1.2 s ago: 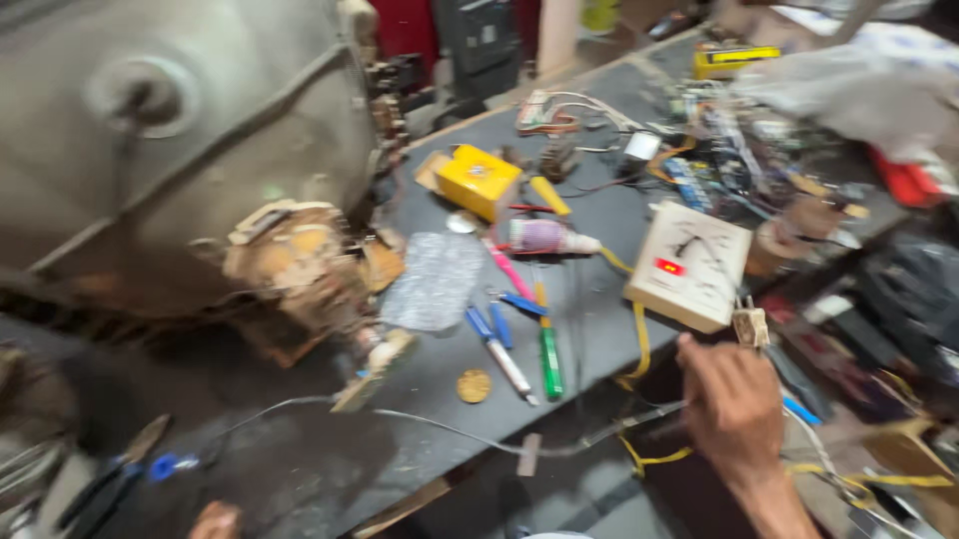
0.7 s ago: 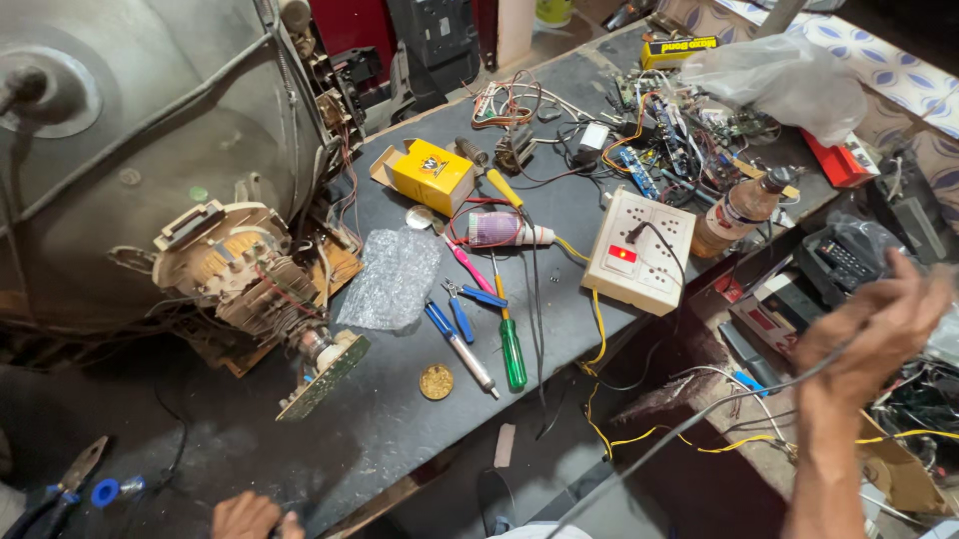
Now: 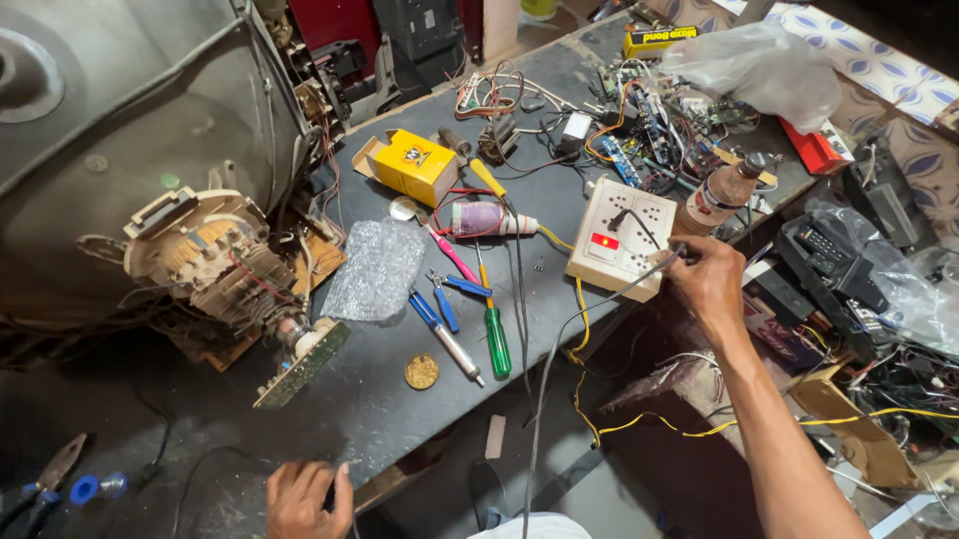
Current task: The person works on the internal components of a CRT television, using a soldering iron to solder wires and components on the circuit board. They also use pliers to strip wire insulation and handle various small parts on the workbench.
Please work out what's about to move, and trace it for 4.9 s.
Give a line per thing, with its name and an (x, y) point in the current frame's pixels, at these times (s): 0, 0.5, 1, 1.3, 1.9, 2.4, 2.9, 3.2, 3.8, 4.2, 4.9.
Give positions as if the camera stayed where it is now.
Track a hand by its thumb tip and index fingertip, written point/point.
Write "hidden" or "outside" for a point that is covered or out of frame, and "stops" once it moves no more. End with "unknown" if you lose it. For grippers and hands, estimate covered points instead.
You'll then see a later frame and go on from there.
dark power cord with plug: (545, 377) (529, 373) (532, 351) (543, 349) (552, 352) stops
left hand: (342, 469)/(335, 470) (344, 475)/(338, 474) (397, 497)/(388, 498) (459, 524)/(444, 528) outside outside outside outside outside outside outside/(275, 526)
right hand: (665, 252)/(674, 239) (661, 242)/(663, 233) (646, 245)/(654, 240) (650, 247)/(661, 234) (614, 331)/(618, 319) (471, 537)/(469, 525) outside outside outside/(343, 486) outside/(346, 483) outside/(348, 474)

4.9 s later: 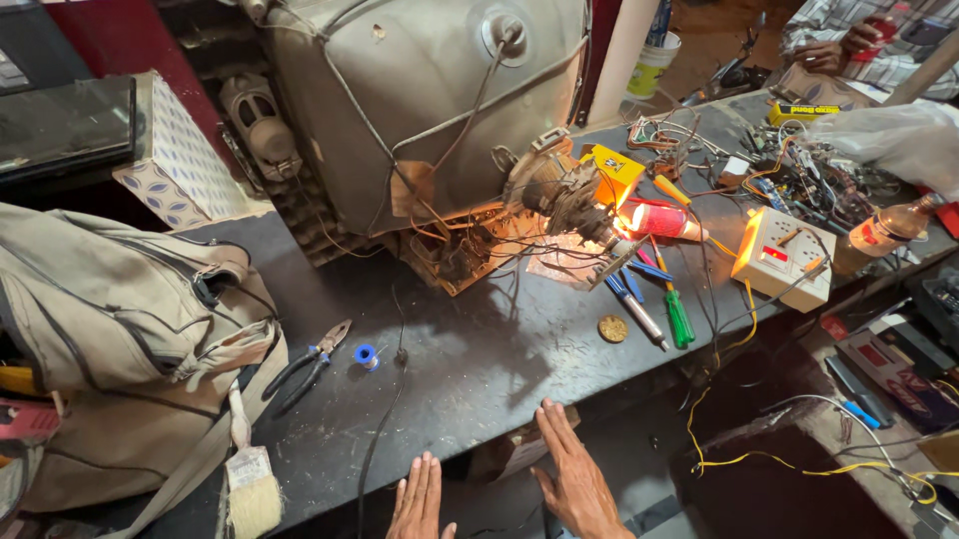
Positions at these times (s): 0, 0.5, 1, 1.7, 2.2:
left hand: (456, 520)/(435, 456) (459, 521)/(439, 456) (466, 499)/(450, 457) (221, 333)/(212, 301) (177, 141)/(195, 106)
right hand: (536, 475)/(537, 405) (534, 472)/(539, 405) (538, 471)/(541, 408) (512, 430)/(512, 415) (502, 438)/(515, 422)

